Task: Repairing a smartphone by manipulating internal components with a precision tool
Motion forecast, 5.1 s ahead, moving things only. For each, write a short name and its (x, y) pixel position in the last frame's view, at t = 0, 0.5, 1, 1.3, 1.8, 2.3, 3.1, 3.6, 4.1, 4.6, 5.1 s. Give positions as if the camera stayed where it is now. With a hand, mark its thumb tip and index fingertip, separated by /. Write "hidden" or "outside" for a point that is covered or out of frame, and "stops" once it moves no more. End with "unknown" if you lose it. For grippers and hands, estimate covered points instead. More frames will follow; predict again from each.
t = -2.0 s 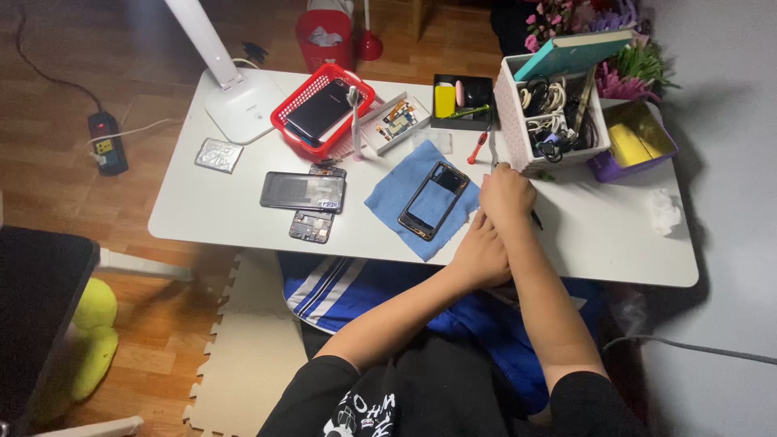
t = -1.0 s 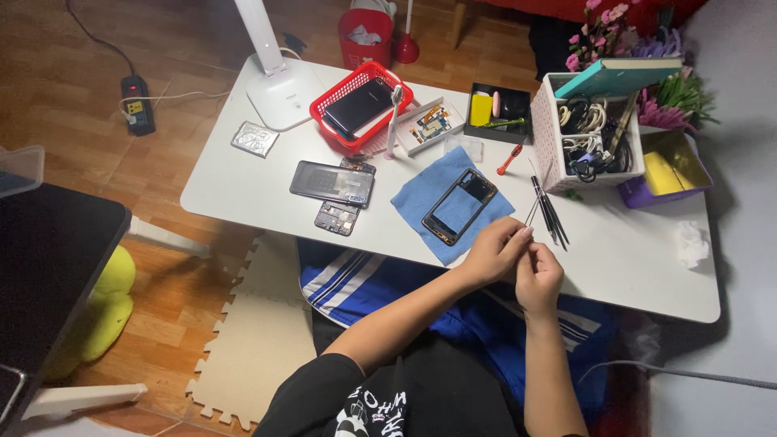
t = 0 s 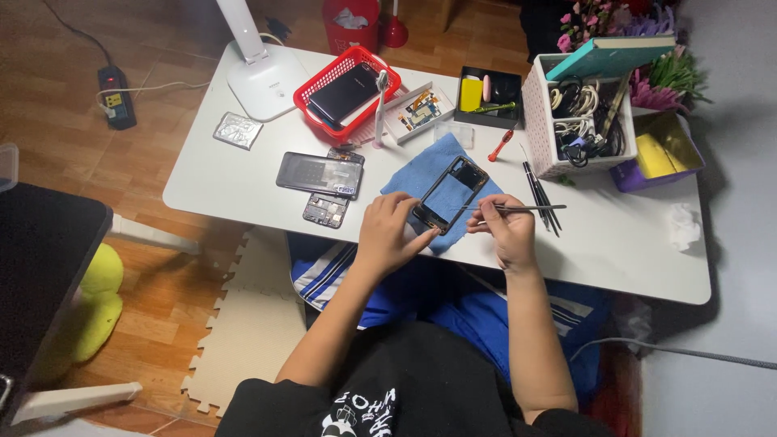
slim metal pry tool: (512, 208) (491, 213) stops
right hand: (484, 201)/(480, 203) (466, 208)/(465, 210) stops

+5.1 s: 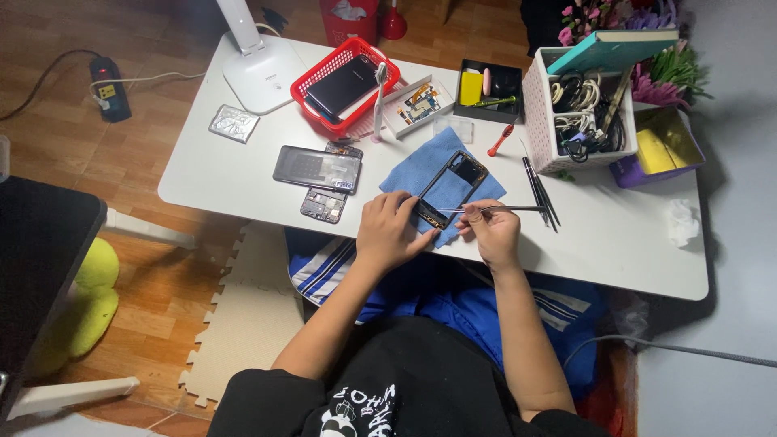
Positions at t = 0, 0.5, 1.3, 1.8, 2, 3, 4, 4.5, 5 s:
slim metal pry tool: (489, 209) (492, 211) (487, 216) (489, 214) (490, 214) (483, 225) stops
right hand: (467, 202)/(466, 207) (463, 204)/(462, 208) (456, 209)/(459, 215) (460, 206)/(461, 213) (459, 207)/(460, 212) (449, 211)/(453, 212) (452, 211)/(451, 211) stops

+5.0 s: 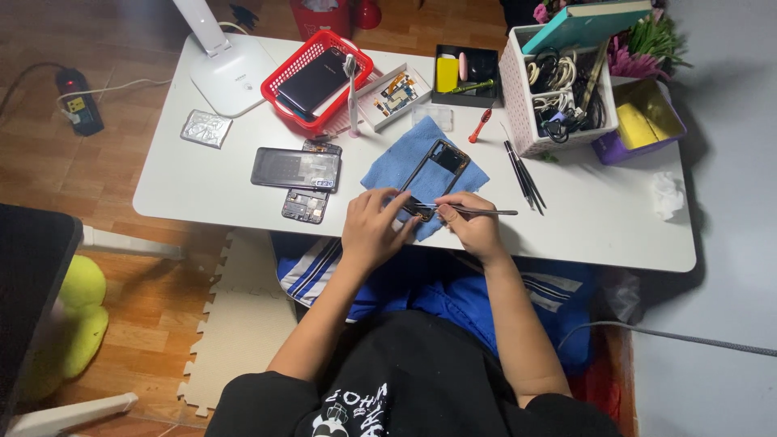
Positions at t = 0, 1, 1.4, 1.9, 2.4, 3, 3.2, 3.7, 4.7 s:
slim metal pry tool: (467, 210) (469, 209) (468, 218) (475, 212) (473, 212) (465, 230) (463, 242) (468, 240) (470, 237)
left hand: (414, 218)/(409, 193) (409, 206)/(412, 209) (412, 212)/(410, 213) (420, 217)/(417, 203) stops
right hand: (439, 204)/(436, 201) (451, 205)/(441, 208) (434, 213)/(428, 213) (445, 201)/(445, 218) (443, 200)/(443, 216) (433, 207)/(440, 220) (425, 218)/(442, 230) (428, 216)/(446, 232) (430, 212)/(445, 226)

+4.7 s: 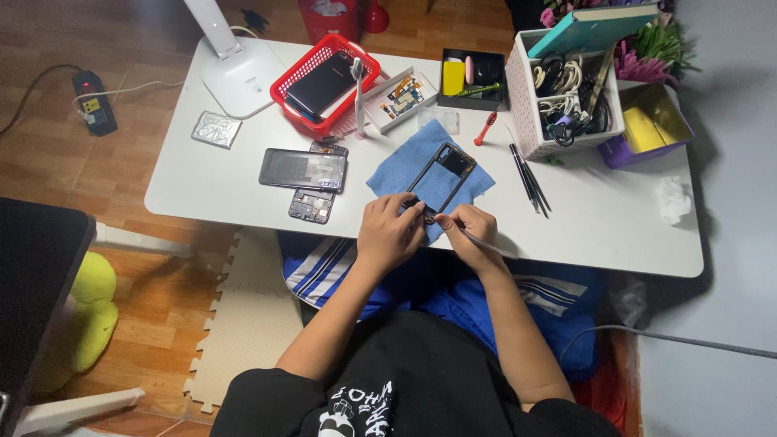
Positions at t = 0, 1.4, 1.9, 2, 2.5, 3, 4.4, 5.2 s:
smartphone in a clear case: hidden hidden hidden hidden (51, 299) (247, 267) hidden hidden

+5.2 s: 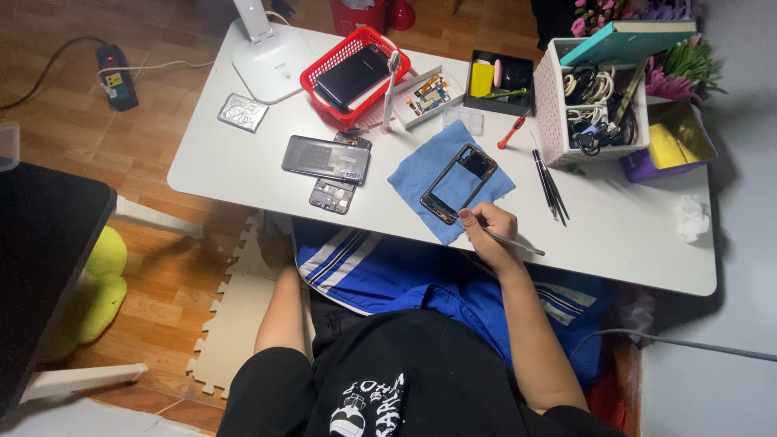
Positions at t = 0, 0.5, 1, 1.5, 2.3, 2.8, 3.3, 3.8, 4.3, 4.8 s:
left hand: (272, 221)/(258, 221) (306, 234)/(291, 232) (350, 247)/(339, 263) (479, 222)/(484, 220) (447, 217)/(441, 190) stops
right hand: (460, 208)/(467, 228) (461, 208)/(468, 228) (460, 211)/(467, 227) (467, 212)/(475, 217) (467, 213)/(470, 212) stops

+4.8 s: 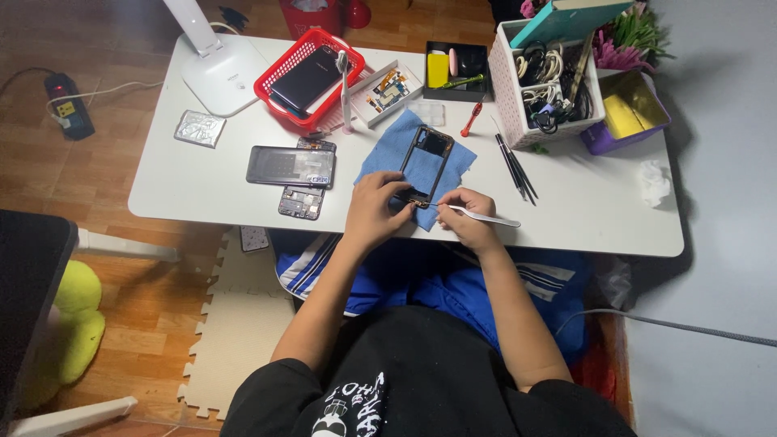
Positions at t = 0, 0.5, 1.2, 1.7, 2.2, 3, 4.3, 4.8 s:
right hand: (435, 208)/(438, 203) (437, 207)/(439, 202) (440, 208)/(441, 204) (442, 208)/(442, 205) (444, 207)/(443, 204) (447, 204)/(445, 201) (449, 200)/(448, 197) (448, 197)/(448, 194)

